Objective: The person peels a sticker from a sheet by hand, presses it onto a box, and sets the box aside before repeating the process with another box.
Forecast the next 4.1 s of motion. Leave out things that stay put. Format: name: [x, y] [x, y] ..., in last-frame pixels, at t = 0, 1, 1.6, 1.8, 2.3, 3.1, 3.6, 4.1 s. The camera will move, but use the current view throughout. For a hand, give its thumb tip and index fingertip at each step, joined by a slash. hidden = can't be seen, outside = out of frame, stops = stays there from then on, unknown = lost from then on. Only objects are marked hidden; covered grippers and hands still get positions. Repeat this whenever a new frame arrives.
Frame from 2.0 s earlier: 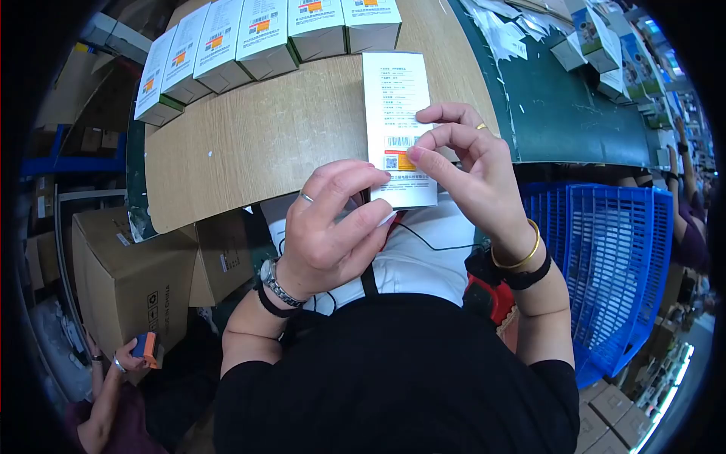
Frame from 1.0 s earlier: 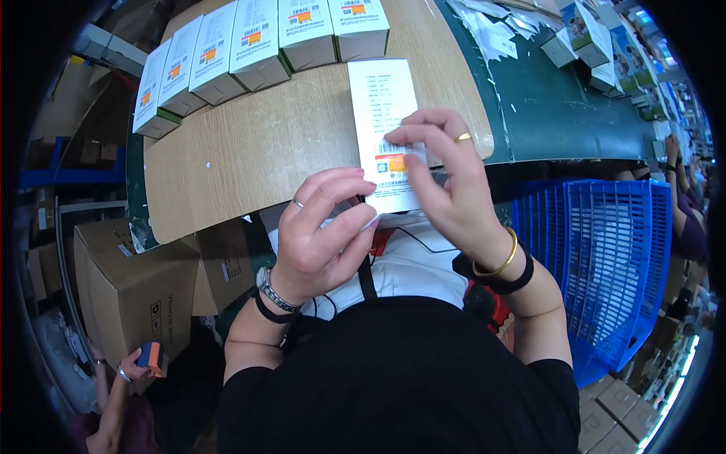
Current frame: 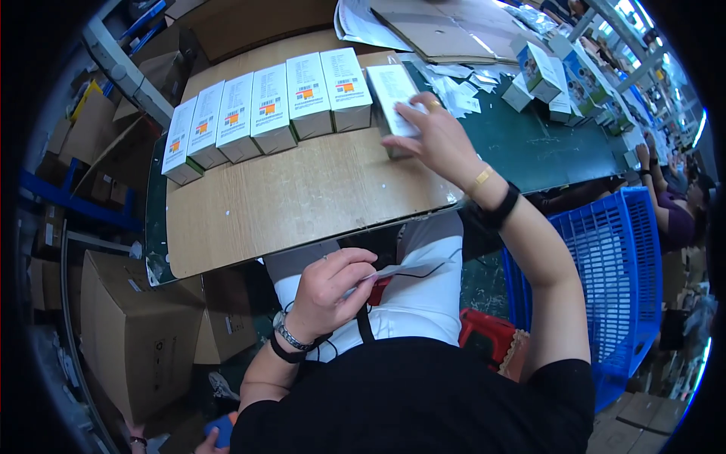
white product box: [397, 108] [390, 82] stops
sheet of orange stickers: [403, 272] [380, 235] stops
left hand: [367, 277]/[369, 272] [316, 206]/[317, 203] [311, 199]/[311, 196] [310, 201]/[310, 197] [316, 204]/[316, 202] stops
right hand: [388, 140]/[402, 106] [484, 149]/[506, 130] [486, 148]/[492, 150] [488, 151]/[491, 152] stops

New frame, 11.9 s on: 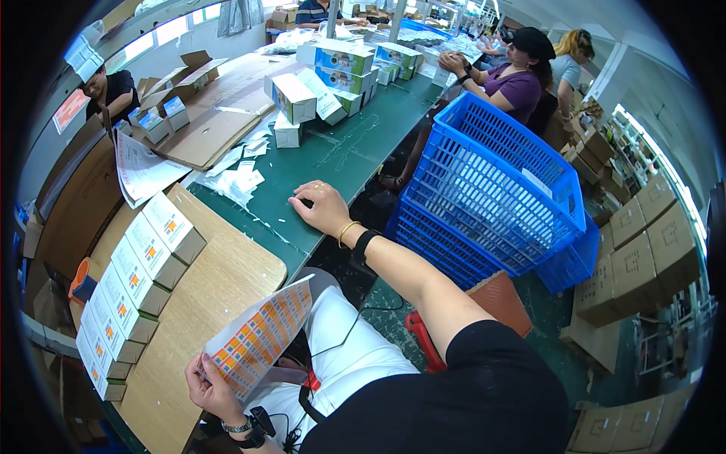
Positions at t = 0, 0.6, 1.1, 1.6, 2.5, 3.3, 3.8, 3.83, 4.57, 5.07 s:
right hand: [293, 202]/[298, 201] [295, 200]/[298, 199] [297, 200]/[301, 202] [296, 206]/[293, 201] [302, 198]/[283, 180] [303, 201]/[291, 195] [300, 204]/[296, 201] stops

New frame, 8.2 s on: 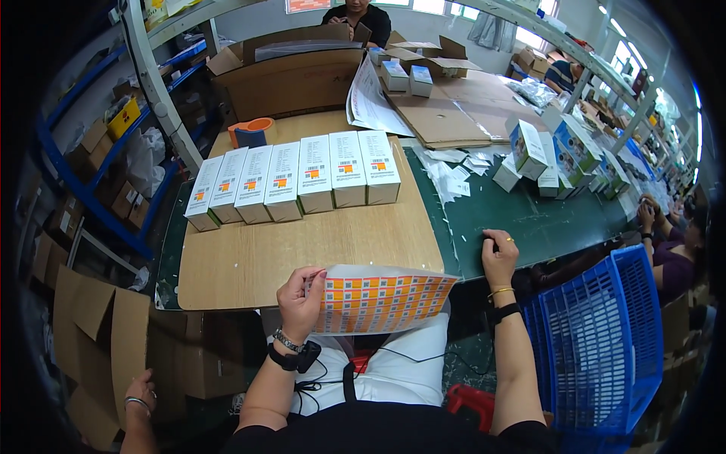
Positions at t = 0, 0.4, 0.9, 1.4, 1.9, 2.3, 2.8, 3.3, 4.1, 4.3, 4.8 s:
sheet of orange stickers: [381, 299] [381, 299] [382, 298] [383, 298] [383, 298] [380, 298] [375, 295] [385, 295] [350, 288] [336, 288] [319, 282]

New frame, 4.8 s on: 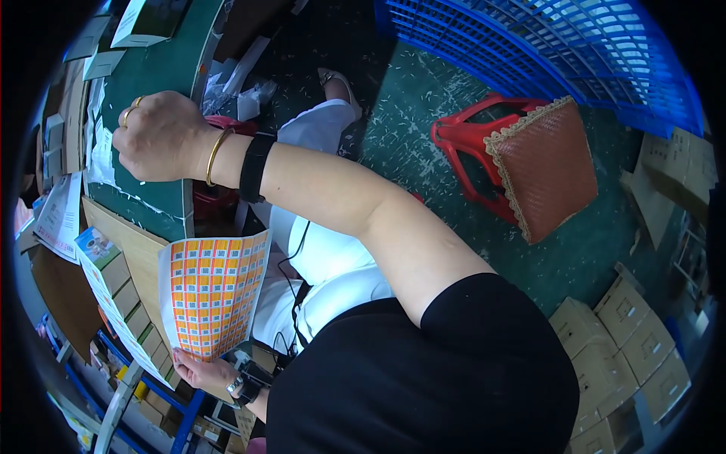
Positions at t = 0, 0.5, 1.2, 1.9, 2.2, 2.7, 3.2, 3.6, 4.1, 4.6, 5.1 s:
sheet of orange stickers: [212, 295] [224, 290] [219, 281] [227, 326] [237, 366] [224, 373] [223, 368] [220, 365] [216, 356] [215, 349] [217, 361]
white product box: hidden hidden outside [99, 261] [156, 360] [157, 351] [157, 351] [157, 351] [161, 352] [169, 338] [168, 337]
orange QR sticker: hidden hidden hidden hidden hidden [212, 371] [213, 370] [212, 376] [166, 355] [173, 344] [183, 344]
left hand: [175, 355]/[173, 349] [179, 355]/[180, 349] [186, 342]/[189, 336] [214, 336]/[212, 330] [215, 371]/[211, 364] [212, 377]/[210, 363] [224, 371]/[213, 361] [225, 365]/[211, 359] [218, 362]/[208, 361] [223, 353]/[211, 356] [221, 360]/[207, 363]
right hand: [131, 147]/[142, 144] [135, 149]/[141, 146] [121, 56]/[111, 28] [140, 263]/[116, 256] [190, 351]/[168, 360] [212, 363]/[198, 373] [215, 368]/[202, 371] [213, 369]/[205, 371] [167, 355]/[168, 351] [170, 346]/[167, 333] [180, 341]/[175, 328]

